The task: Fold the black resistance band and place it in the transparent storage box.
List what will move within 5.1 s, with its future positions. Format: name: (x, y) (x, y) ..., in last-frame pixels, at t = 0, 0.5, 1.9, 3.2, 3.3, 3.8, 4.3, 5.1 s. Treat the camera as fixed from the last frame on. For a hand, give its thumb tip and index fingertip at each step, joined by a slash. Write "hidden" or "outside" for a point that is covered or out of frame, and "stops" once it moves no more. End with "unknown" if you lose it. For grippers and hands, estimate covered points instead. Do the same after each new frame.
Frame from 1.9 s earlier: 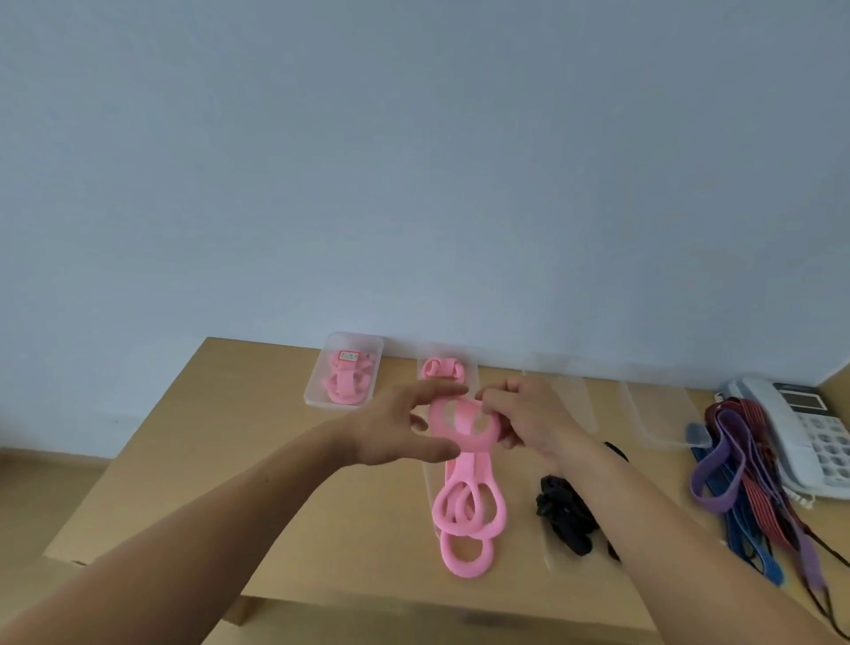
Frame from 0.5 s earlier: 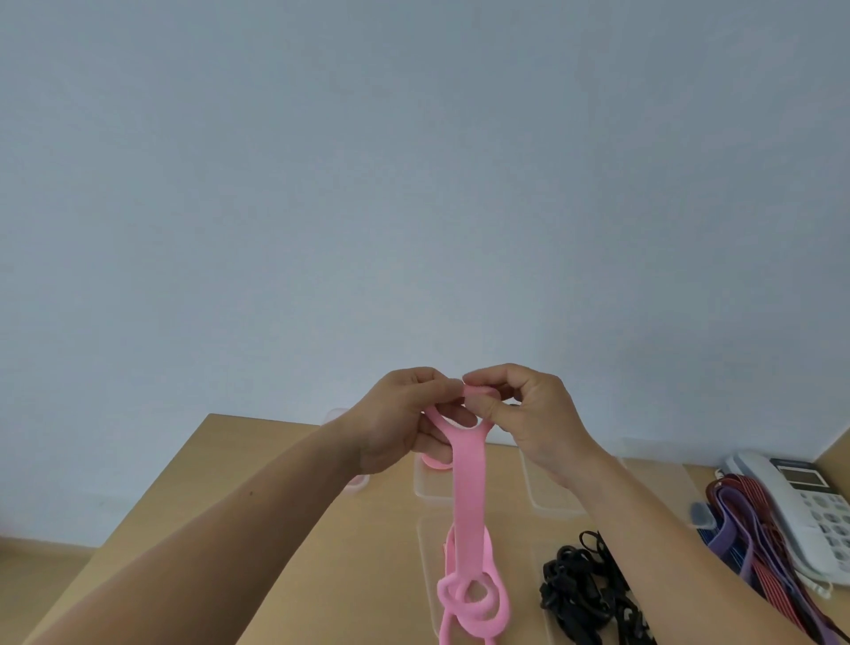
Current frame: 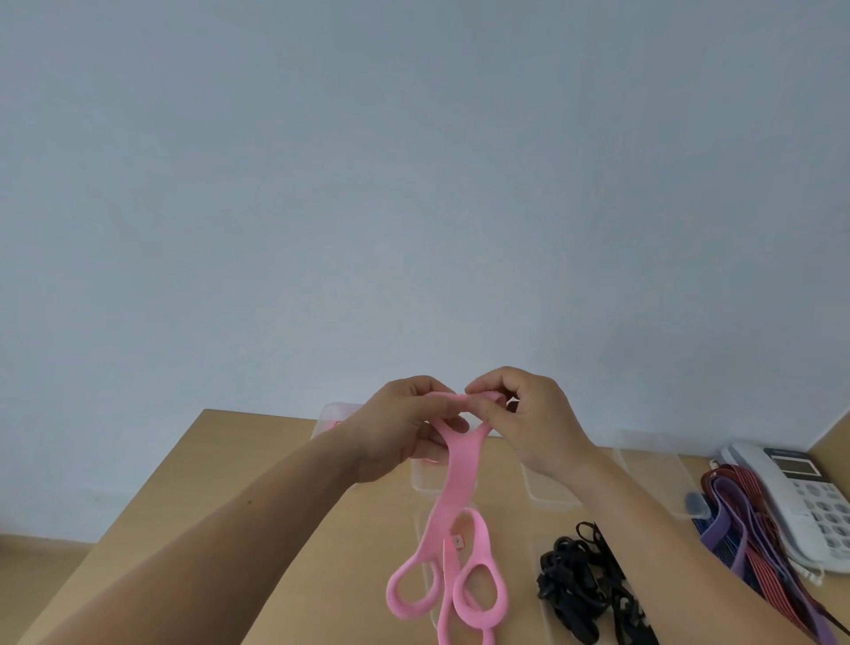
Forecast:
pink figure-eight resistance band: (456, 492) (459, 492) (437, 485) (454, 477) (449, 471) (447, 466) (448, 475) (446, 462)
left hand: (462, 407)/(459, 415) (450, 421)/(456, 421) (448, 419)/(444, 417) (462, 426)/(456, 423) (459, 430)/(451, 416) (451, 430)/(447, 429) (447, 412)/(451, 430) (451, 431)/(437, 412)
right hand: (463, 400)/(465, 396) (460, 410)/(463, 405) (456, 421)/(457, 413) (462, 434)/(455, 413) (459, 436)/(455, 406) (454, 419)/(449, 407) (453, 420)/(448, 404) (449, 424)/(445, 417)

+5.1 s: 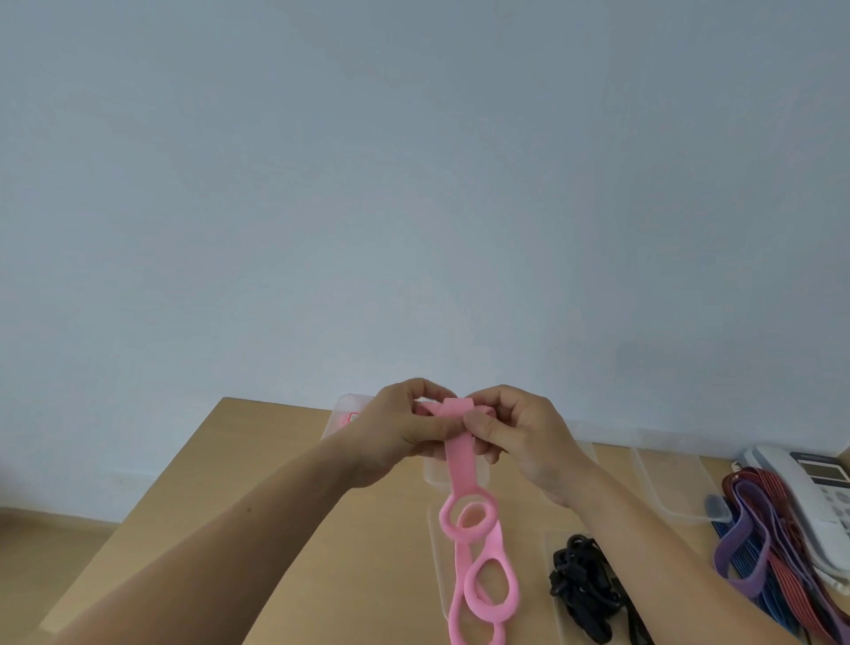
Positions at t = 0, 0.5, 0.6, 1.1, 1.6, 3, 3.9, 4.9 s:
pink figure-eight resistance band: (461, 455) (464, 468) (464, 458) (461, 456) (469, 458) (455, 430) (461, 431) (459, 414)
left hand: (467, 425)/(452, 405) (465, 413)/(464, 413) (469, 418)/(464, 413) (464, 435)/(455, 400) (469, 435)/(466, 437) (455, 416)/(454, 423) (460, 457)/(457, 427) (462, 429)/(462, 400)
right hand: (465, 418)/(461, 411) (467, 432)/(463, 404) (467, 436)/(464, 407) (465, 419)/(467, 413) (469, 426)/(470, 402) (459, 440)/(464, 412) (459, 444)/(467, 409) (456, 427)/(468, 402)

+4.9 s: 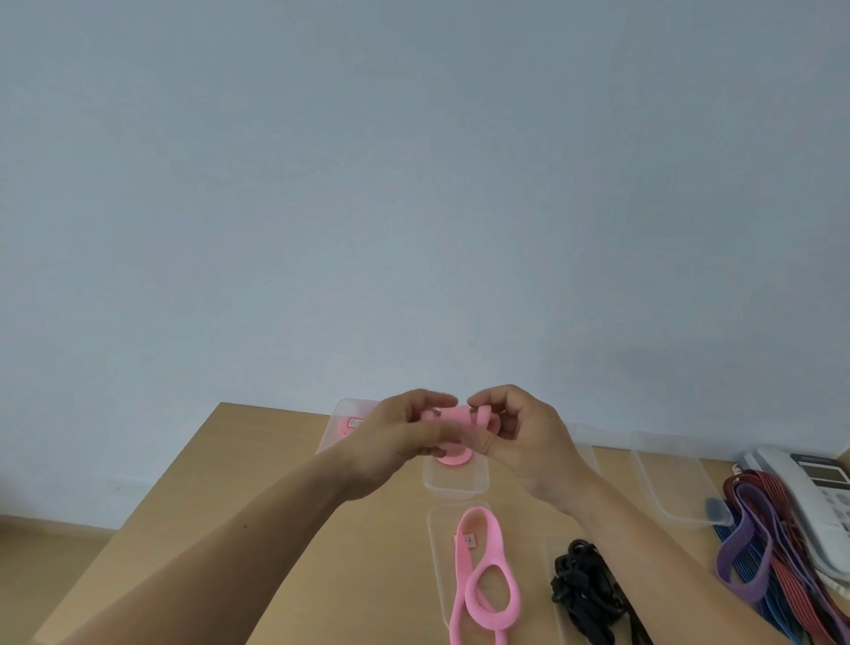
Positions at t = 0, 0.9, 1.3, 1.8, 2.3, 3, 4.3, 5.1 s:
pink figure-eight resistance band: (458, 420) (452, 429) (458, 418) (461, 424) (446, 432) (395, 455) (441, 447) (443, 445)
left hand: (462, 436)/(461, 406) (442, 409)/(452, 425) (439, 404)/(441, 414) (442, 423)/(433, 425) (430, 426)/(418, 436) (393, 438)/(400, 456) (424, 461)/(422, 452) (426, 459)/(424, 453)
right hand: (456, 434)/(467, 408) (472, 424)/(465, 399) (451, 432)/(457, 398) (458, 434)/(462, 401) (444, 435)/(447, 414) (400, 480)/(400, 440) (455, 458)/(447, 440) (450, 449)/(452, 442)

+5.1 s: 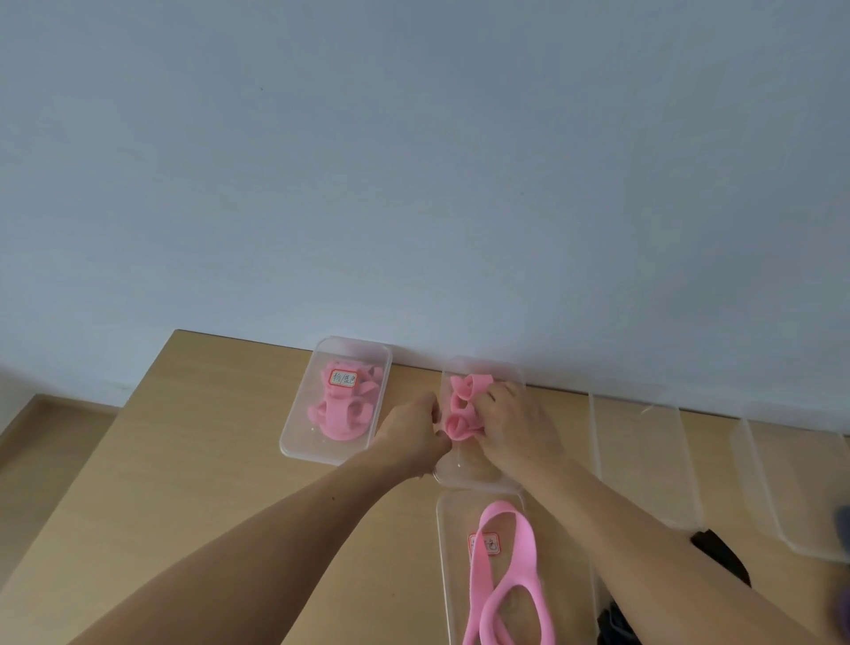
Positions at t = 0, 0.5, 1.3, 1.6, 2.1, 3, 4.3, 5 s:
pink figure-eight resistance band: (461, 423) (477, 423) (476, 428) (471, 448) (467, 535) stops
pink figure-eight resistance band: (510, 575) (510, 575) (510, 575) (510, 575) (503, 586) outside outside outside
left hand: (437, 437)/(435, 425) (447, 439)/(453, 414) (450, 437)/(452, 424) (449, 445)/(464, 405) (449, 566)/(466, 514) (554, 612)/(550, 602) outside outside
right hand: (472, 418)/(475, 405) (480, 455)/(496, 428) (491, 431)/(491, 415) (489, 448)/(491, 420) (510, 606)/(515, 559) outside/(576, 628) outside outside

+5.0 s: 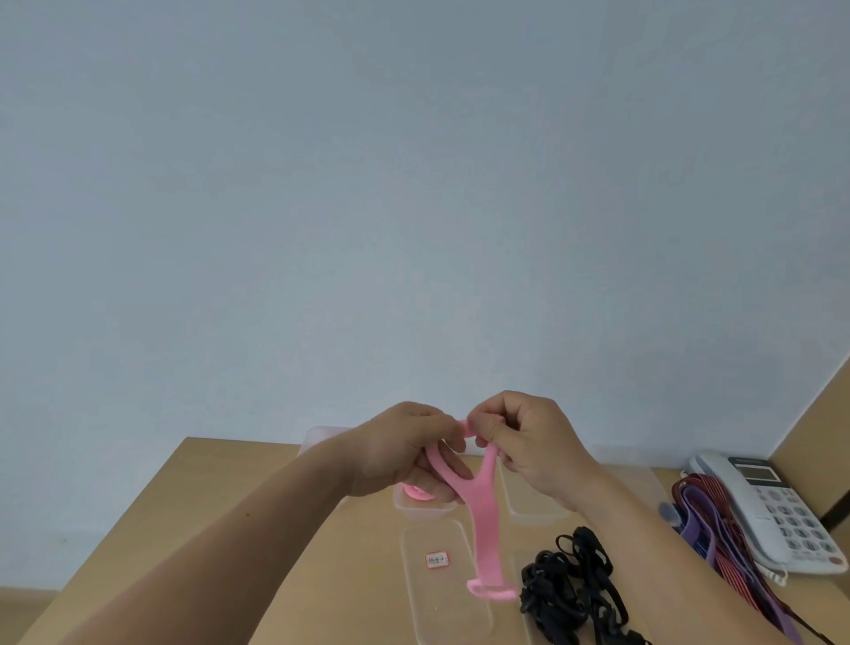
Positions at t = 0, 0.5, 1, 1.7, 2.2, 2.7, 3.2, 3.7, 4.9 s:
pink figure-eight resistance band: (483, 512) (466, 503) (462, 488) (466, 501) (440, 512) (457, 500) (453, 513) (447, 514) (457, 500)
left hand: (465, 434)/(458, 453) (460, 427)/(473, 446) (461, 431)/(459, 429) (454, 430)/(458, 453) (452, 449)/(443, 439) (454, 455)/(443, 445) (451, 451)/(455, 454) (448, 461)/(450, 443) (458, 476)/(454, 452)
right hand: (470, 418)/(468, 428) (465, 426)/(464, 424) (463, 423)/(462, 427) (463, 442)/(464, 435) (464, 430)/(459, 432) (453, 438)/(451, 439) (455, 453)/(452, 438) (465, 446)/(458, 430) (464, 456)/(463, 449)

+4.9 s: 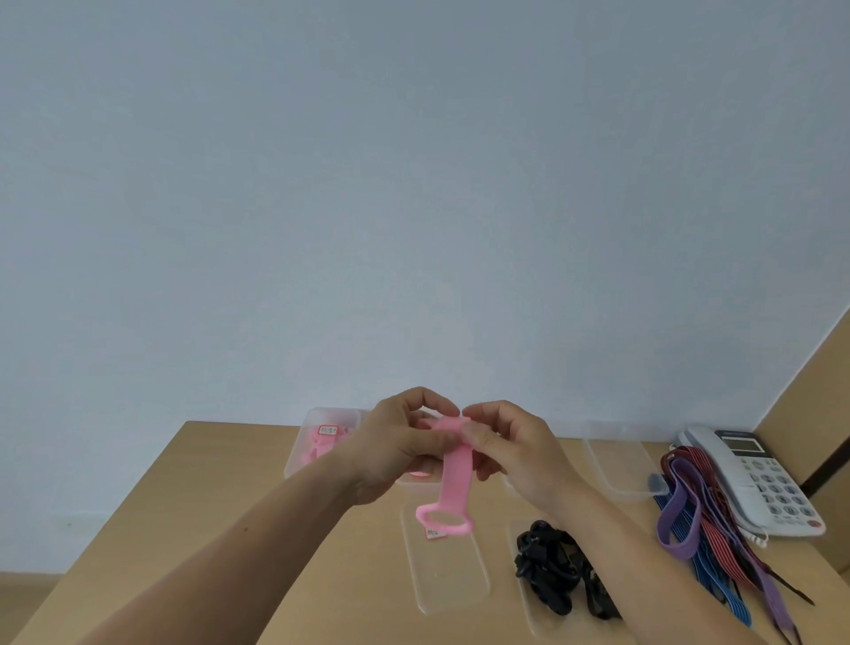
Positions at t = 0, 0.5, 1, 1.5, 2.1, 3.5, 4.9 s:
pink figure-eight resistance band: (456, 471) (455, 465) (461, 466) (456, 469) (454, 466) (450, 436) (457, 421)
left hand: (456, 444)/(452, 422) (453, 451)/(452, 438) (464, 432)/(451, 412) (456, 440)/(451, 440) (460, 427)/(449, 426) (453, 451)/(446, 419) (463, 443)/(455, 415)
right hand: (461, 426)/(460, 420) (462, 436)/(457, 414) (464, 428)/(461, 398) (453, 421)/(456, 405) (454, 440)/(460, 414) (456, 414)/(456, 429) (460, 426)/(469, 406)

